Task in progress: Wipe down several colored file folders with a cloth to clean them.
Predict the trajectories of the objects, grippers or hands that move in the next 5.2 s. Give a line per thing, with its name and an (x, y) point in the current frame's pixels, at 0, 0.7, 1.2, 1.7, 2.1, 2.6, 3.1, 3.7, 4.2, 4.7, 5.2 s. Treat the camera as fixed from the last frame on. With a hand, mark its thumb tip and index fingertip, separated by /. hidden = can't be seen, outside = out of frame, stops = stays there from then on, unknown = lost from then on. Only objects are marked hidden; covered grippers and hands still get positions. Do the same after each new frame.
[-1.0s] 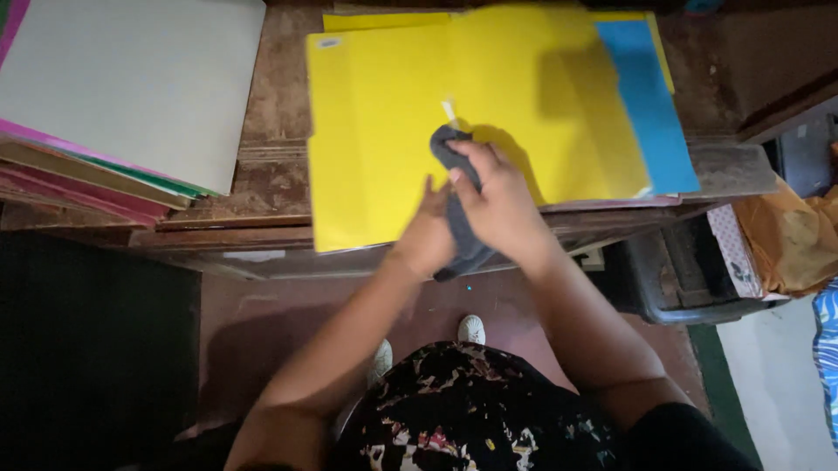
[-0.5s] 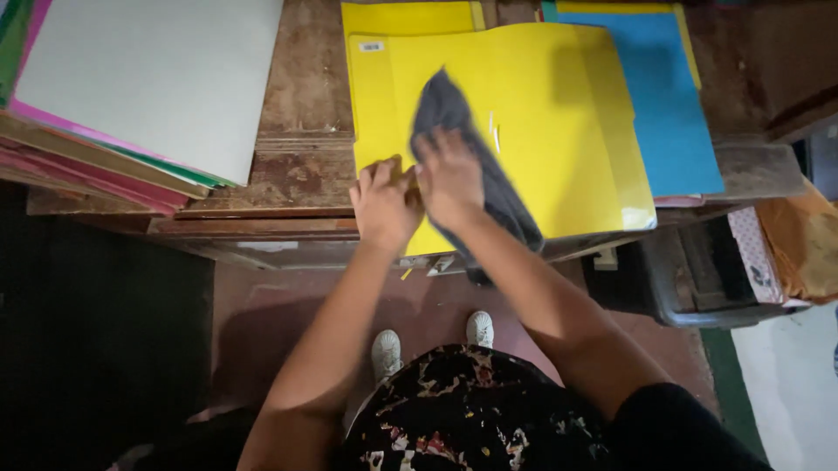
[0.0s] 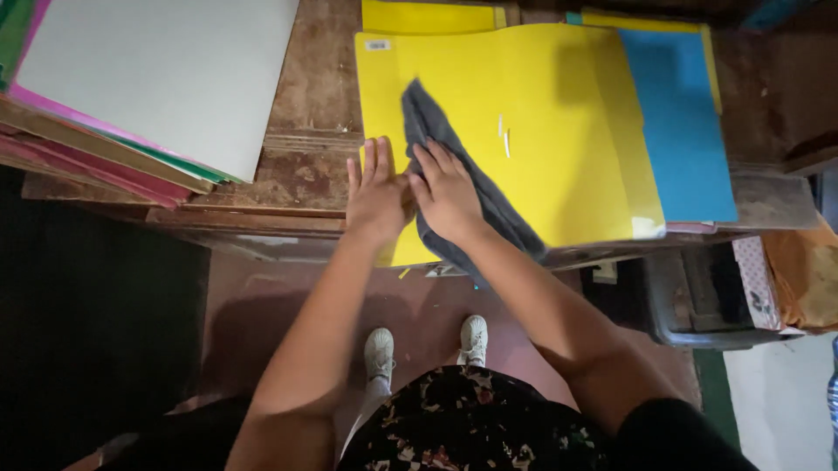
yellow file folder: (508, 141) (523, 146) (516, 153) (508, 147) (509, 147) (517, 152) (547, 156) (534, 135) (526, 135) (515, 135) (565, 126)
dark gray cloth: (469, 186) (466, 179) (469, 216) (503, 236) (493, 241) (456, 262) (389, 254) (545, 264) (532, 239) (529, 241) (595, 235)
left hand: (413, 196)/(412, 167) (433, 206)/(429, 174) (421, 185)/(423, 173) (426, 191)/(389, 152) (410, 168)/(378, 139) (436, 159)/(417, 122) (547, 202)/(570, 187) (496, 195)/(498, 167) (474, 193)/(456, 145) (457, 174)/(428, 143) (515, 176)/(478, 132)
right hand: (415, 176)/(417, 144) (435, 143)/(424, 112) (428, 179)/(420, 152) (509, 196)/(535, 159) (486, 212)/(493, 173) (428, 232)/(438, 208) (499, 189)/(502, 172) (568, 214)/(607, 226) (544, 207)/(565, 196) (550, 224)/(572, 220) (633, 208)/(649, 194)

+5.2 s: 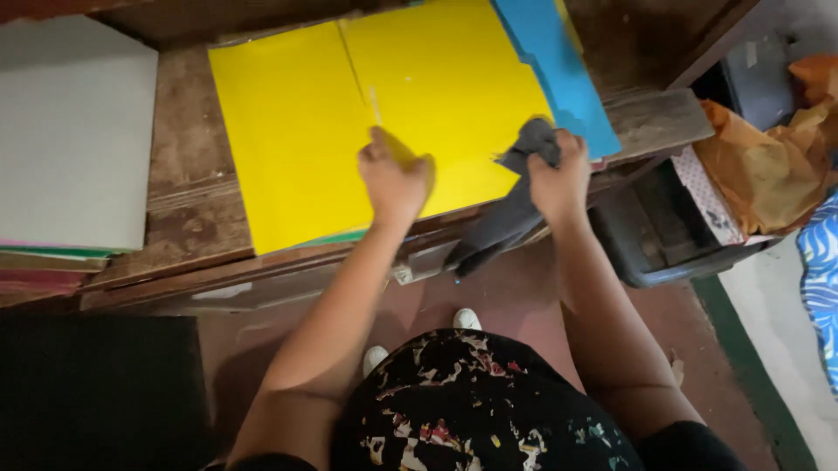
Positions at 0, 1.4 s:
yellow file folder: (448, 105) (512, 78)
dark gray cloth: (513, 196) (562, 167)
left hand: (421, 163)/(374, 133) (509, 153)/(483, 119)
right hand: (537, 161)/(547, 144) (522, 146)/(527, 122)

